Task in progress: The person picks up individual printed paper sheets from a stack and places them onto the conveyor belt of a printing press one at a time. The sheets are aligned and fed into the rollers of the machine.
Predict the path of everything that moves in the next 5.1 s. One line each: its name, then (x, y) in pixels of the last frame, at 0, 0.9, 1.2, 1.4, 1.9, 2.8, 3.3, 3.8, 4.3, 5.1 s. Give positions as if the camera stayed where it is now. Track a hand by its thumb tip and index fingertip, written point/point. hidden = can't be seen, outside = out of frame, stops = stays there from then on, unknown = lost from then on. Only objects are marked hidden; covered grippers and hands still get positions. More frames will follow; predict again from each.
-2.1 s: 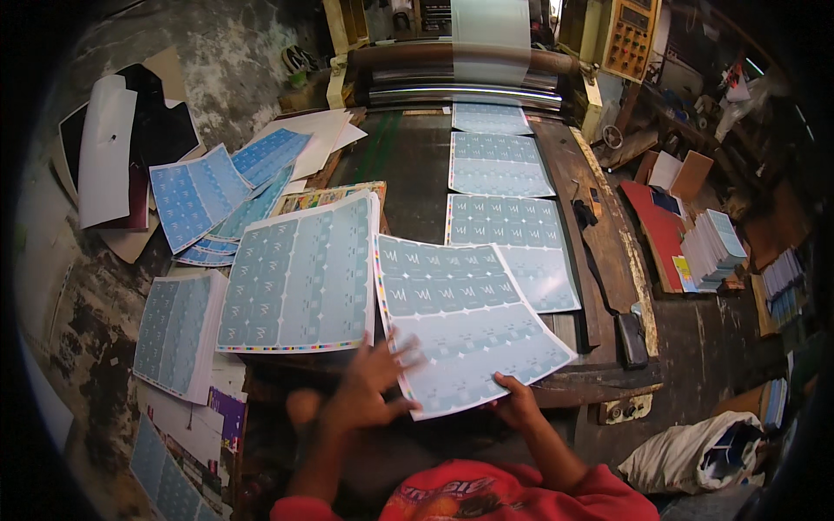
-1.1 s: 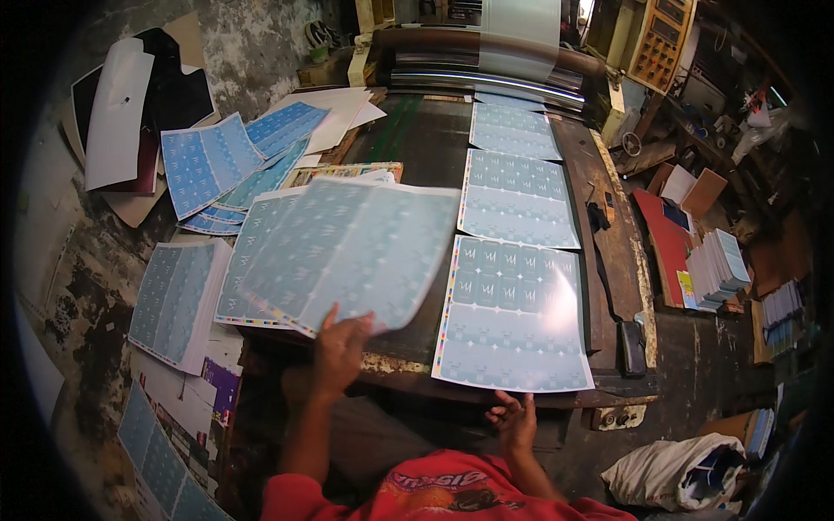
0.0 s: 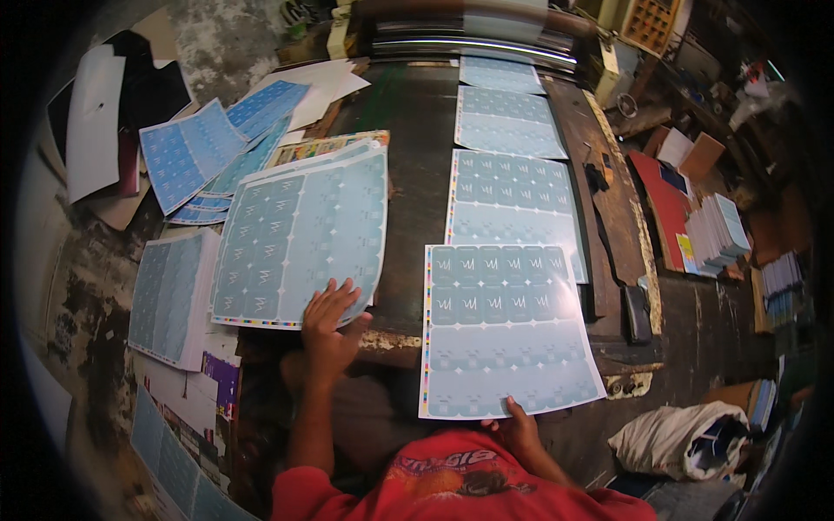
light blue printed sheet: (512, 208) (531, 164) (515, 158) (524, 154) (510, 80) stops
light blue printed sheet: (503, 331) (525, 304) (532, 278) (536, 262) (524, 223) (523, 124) stops
light blue printed sheet: (300, 241) (305, 226) (305, 226) (305, 226) (310, 220) (397, 240) (515, 290) (527, 194) stops
light blue printed sheet: hidden hidden hidden hidden hidden (254, 244) (298, 240) (335, 237) (506, 314) (566, 315)
light blue printed sheet: hidden hidden hidden hidden hidden hidden hidden hidden (297, 229) (333, 228)
left hand: (368, 312)/(358, 292) (473, 193)/(445, 189) (471, 162)/(446, 173) (473, 157)/(450, 156) (391, 283)/(376, 217) (390, 351)/(396, 342) (367, 324)/(357, 299) (358, 322)/(365, 317) (400, 339)/(370, 263) (321, 279)/(310, 254)
right hand: (511, 398)/(492, 401) (516, 369)/(494, 371) (514, 350)/(489, 352) (516, 333)/(490, 336) (528, 295)/(514, 292) (480, 351)/(460, 333) (505, 353)/(489, 360) (519, 320)/(505, 316) (511, 372)/(499, 370) (514, 378)/(491, 378)

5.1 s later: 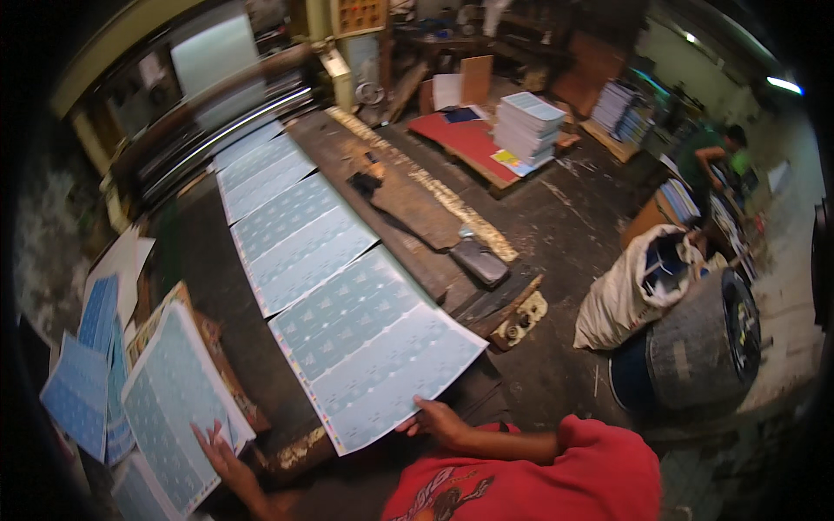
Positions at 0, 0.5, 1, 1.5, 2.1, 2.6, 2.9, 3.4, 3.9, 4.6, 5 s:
light blue printed sheet: (371, 345) (244, 158) stops
light blue printed sheet: (180, 404) (159, 411) (290, 353) (390, 396) (372, 349) (354, 322) (256, 171) stops
light blue printed sheet: hidden hidden (162, 424) (162, 424) (162, 424) (162, 424) (162, 424) (163, 423) (236, 386) (355, 343) (344, 310)
light blue printed sheet: hidden hidden hidden hidden hidden hidden hidden hidden (157, 441) (173, 417) (179, 408)
left hand: (214, 440)/(196, 425) (199, 444)/(199, 432) (335, 450)/(330, 443) (391, 492)/(391, 486) (361, 444)/(358, 435) (347, 429)/(316, 392) (279, 439)/(217, 406) (217, 435)/(213, 426) (320, 467)/(308, 451) (236, 445)/(232, 435) (223, 449)/(222, 440)
right hand: (415, 399)/(401, 412) (399, 389)/(391, 376) outside outside unknown

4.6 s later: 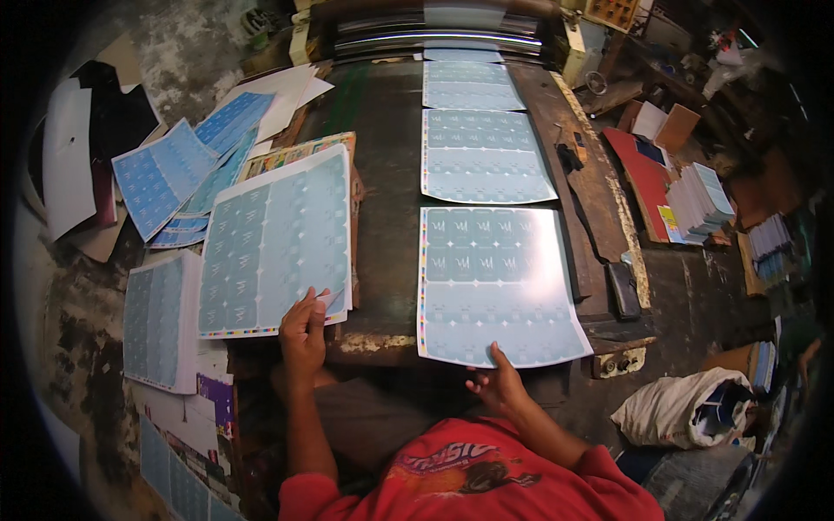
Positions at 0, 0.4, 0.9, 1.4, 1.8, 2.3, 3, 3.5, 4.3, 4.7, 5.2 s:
light blue printed sheet: (495, 287) (499, 252) (487, 170) stops
light blue printed sheet: (276, 247) (286, 242) (461, 258) (491, 309) (494, 313) (518, 273) (506, 95) stops
light blue printed sheet: hidden hidden (264, 249) (288, 244) (284, 246) (290, 238) (433, 243) (532, 334) (494, 318) (492, 286) (506, 260)
light blue printed sheet: hidden hidden hidden hidden hidden hidden hidden hidden (468, 225) (481, 193) (504, 176)
left hand: (323, 308)/(323, 297) (301, 303)/(302, 294) (396, 386)/(399, 365) (332, 312)/(329, 300) (315, 297)/(299, 278) (306, 312)/(305, 296) (358, 336)/(363, 331) (425, 387)/(438, 379) (364, 516)/(445, 510) (359, 501)/(431, 458) (368, 468)/(394, 425)
right hand: (494, 346)/(474, 353) (497, 309)/(473, 314) (483, 328)/(464, 321) (502, 377)/(486, 382) (506, 387)/(485, 393) (500, 334)/(480, 335) (490, 341)/(474, 322) (477, 411)/(458, 393) (507, 365)/(494, 360) (502, 341)/(485, 336) (486, 326)/(479, 315)

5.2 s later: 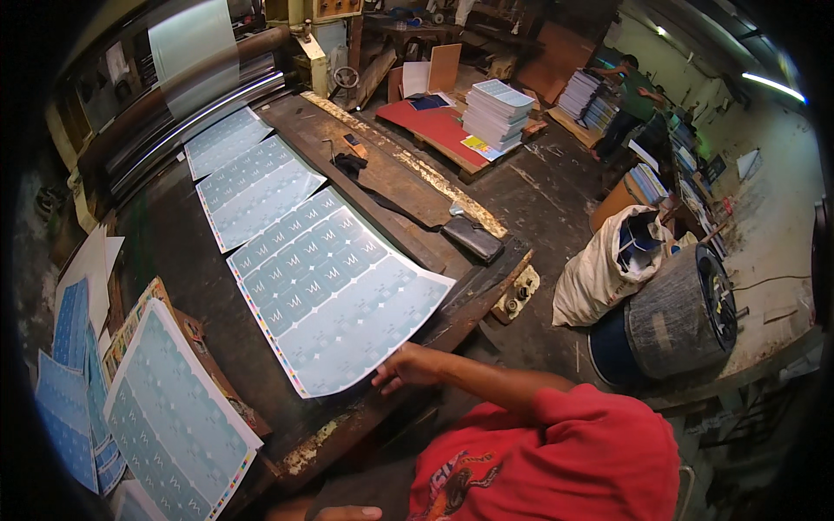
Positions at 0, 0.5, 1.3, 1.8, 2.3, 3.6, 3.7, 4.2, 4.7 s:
light blue printed sheet: (345, 302) (345, 327) (383, 321) (207, 273) stops
light blue printed sheet: (287, 234) (286, 213) stops
light blue printed sheet: (176, 417) (176, 417) (176, 417) (170, 409) (173, 417) (347, 348) (330, 343) (192, 273) (192, 273)
light blue printed sheet: hidden hidden hidden hidden hidden (176, 435) (177, 437) (278, 366) (362, 340)
light blue printed sheet: hidden hidden hidden hidden hidden hidden hidden (166, 451) (182, 399)
left hand: outside outside (299, 470)/(213, 421) (239, 454)/(218, 435) (232, 453)/(217, 442) (264, 452)/(233, 433) (236, 457)/(227, 440) (373, 470)/(365, 456) (268, 452)/(255, 442)
right hand: (379, 364)/(367, 358) (406, 376)/(399, 386) (415, 374)/(402, 394) (393, 374)/(372, 370) (586, 507)/outside (419, 376)/(409, 394) (411, 357)/(399, 382) (405, 343)/(378, 354) (433, 369)/(424, 380)

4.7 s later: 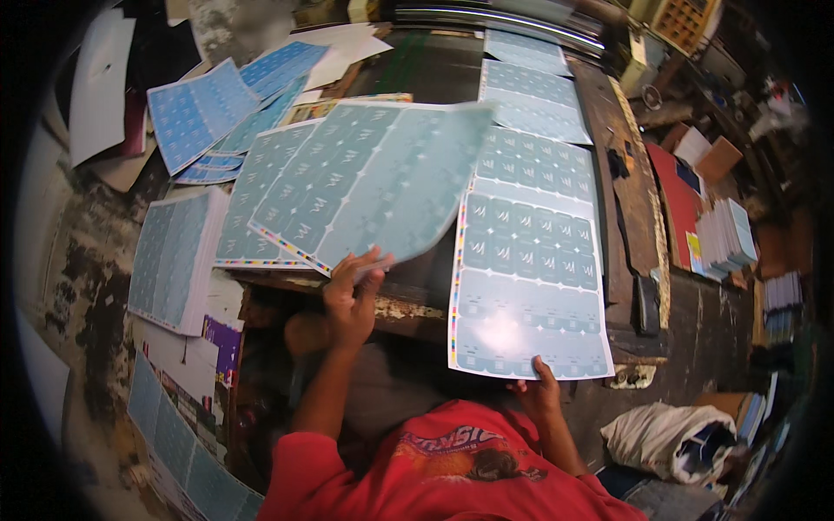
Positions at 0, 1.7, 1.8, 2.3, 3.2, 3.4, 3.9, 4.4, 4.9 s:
light blue printed sheet: (528, 287) (530, 182) stops
light blue printed sheet: (371, 182) (507, 287) (509, 283) (518, 292) (520, 282) (523, 264) (538, 212) (480, 136) (480, 136)
light blue printed sheet: (261, 195) (261, 195) (261, 195) (261, 195) (343, 188) (349, 179) (326, 172) (293, 173) (304, 198)
left hand: (390, 281)/(390, 265) (467, 322)/(473, 312) (469, 322)/(472, 313) (402, 282)/(376, 240) (355, 237)/(348, 230) (357, 235)/(347, 228) (388, 277)/(376, 266) (359, 268)/(358, 260) (380, 277)/(375, 266)
right hand: (540, 357)/(524, 357) (543, 386)/(544, 360) (540, 387)/(538, 364) (538, 361)/(524, 363) (545, 359)/(522, 369) (550, 338)/(527, 346) (557, 277)/(535, 281) (407, 131)/(390, 140) (355, 128)/(376, 115)

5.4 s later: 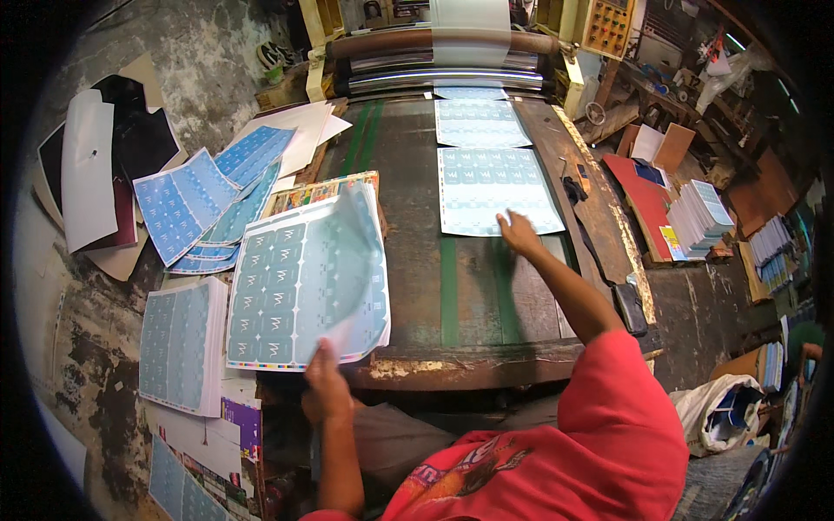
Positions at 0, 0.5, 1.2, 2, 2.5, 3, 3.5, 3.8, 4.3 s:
light blue printed sheet: (493, 189) (534, 118) (534, 118) (534, 118) (534, 118) (534, 118) (534, 118) (534, 118) hidden
light blue printed sheet: (306, 276) (469, 274) (506, 232) (540, 154) stops
light blue printed sheet: hidden (306, 285) (317, 281) (476, 285) (521, 287) (518, 254) (544, 220) stops
light blue printed sheet: hidden hidden hidden (299, 285) (315, 285) (300, 282) (463, 297) (513, 337) (518, 321)
left hand: (325, 343)/(336, 337) (405, 363)/(386, 332) (351, 343)/(353, 336) (440, 413)/(432, 391) (373, 355)/(367, 339) (296, 338)/(317, 329) (435, 406)/(430, 392) (379, 358)/(369, 337) (357, 346)/(360, 337)
right hand: (494, 221)/(506, 211) (485, 339)/(476, 346) (499, 276)/(477, 286) (488, 372)/(476, 375) (507, 344)/(486, 355) (505, 313)/(488, 316) (497, 354)/(484, 352) (513, 400)/(500, 407) (525, 375)/(502, 384)

